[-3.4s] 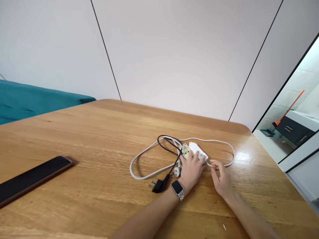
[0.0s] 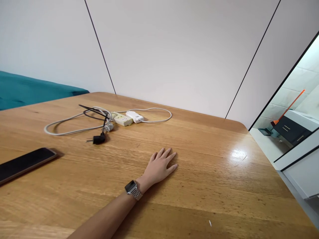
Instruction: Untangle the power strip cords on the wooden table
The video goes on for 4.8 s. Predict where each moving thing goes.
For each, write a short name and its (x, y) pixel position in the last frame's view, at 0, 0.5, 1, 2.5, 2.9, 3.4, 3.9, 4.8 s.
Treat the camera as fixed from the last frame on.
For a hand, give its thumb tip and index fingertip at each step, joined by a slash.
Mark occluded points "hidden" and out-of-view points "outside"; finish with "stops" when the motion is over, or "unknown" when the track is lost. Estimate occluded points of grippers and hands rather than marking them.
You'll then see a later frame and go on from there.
white power strip with grey-white cord: (135, 116) (135, 116) (135, 116) (135, 116) (135, 116) (135, 116) (140, 116) (160, 120)
cream power strip with black cord: (123, 119) (123, 119) (123, 119) (123, 119) (123, 119) (123, 119) (129, 123) (169, 132)
left hand: (176, 165)/(176, 154) (176, 165)/(176, 154) (176, 164)/(176, 154) (158, 150)/(157, 142) (117, 133)/(108, 127) (119, 132)/(116, 129) (145, 143)/(148, 142) (177, 154)/(176, 142)

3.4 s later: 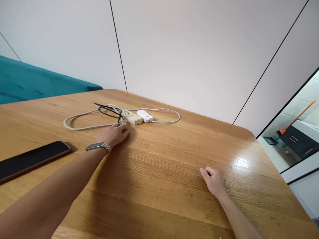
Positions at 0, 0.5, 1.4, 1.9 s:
white power strip with grey-white cord: (145, 116) (152, 115) (171, 122) (171, 122)
cream power strip with black cord: (134, 118) (141, 123) (181, 136) (181, 136)
left hand: (130, 130)/(127, 127) (155, 143)/(157, 143) (187, 158)/(186, 146) (183, 159)/(183, 145)
right hand: (201, 169)/(210, 178) (201, 168)/(209, 178) (209, 165)/(206, 167) (198, 234)/(198, 180)

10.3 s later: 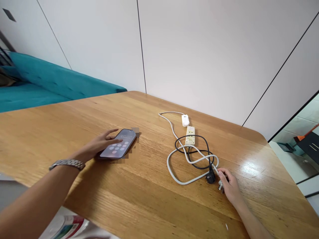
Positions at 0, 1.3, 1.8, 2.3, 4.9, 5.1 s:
right hand: (220, 171)/(216, 173) (220, 170)/(216, 173) (220, 170)/(217, 173) (221, 170)/(217, 173) (210, 179)/(215, 163) (198, 182)/(203, 163)

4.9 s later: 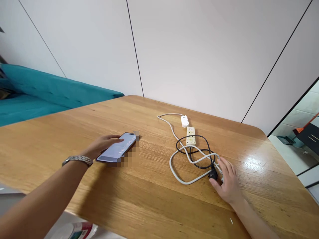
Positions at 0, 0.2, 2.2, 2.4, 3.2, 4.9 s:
black smartphone: (118, 147) (117, 148) (111, 148) (106, 150) (90, 156) (90, 156)
left hand: (125, 139)/(121, 138) (122, 141)/(121, 138) (128, 144)/(113, 141) unknown
right hand: (212, 177)/(216, 161) (200, 181)/(204, 162) (200, 176)/(204, 163) stops

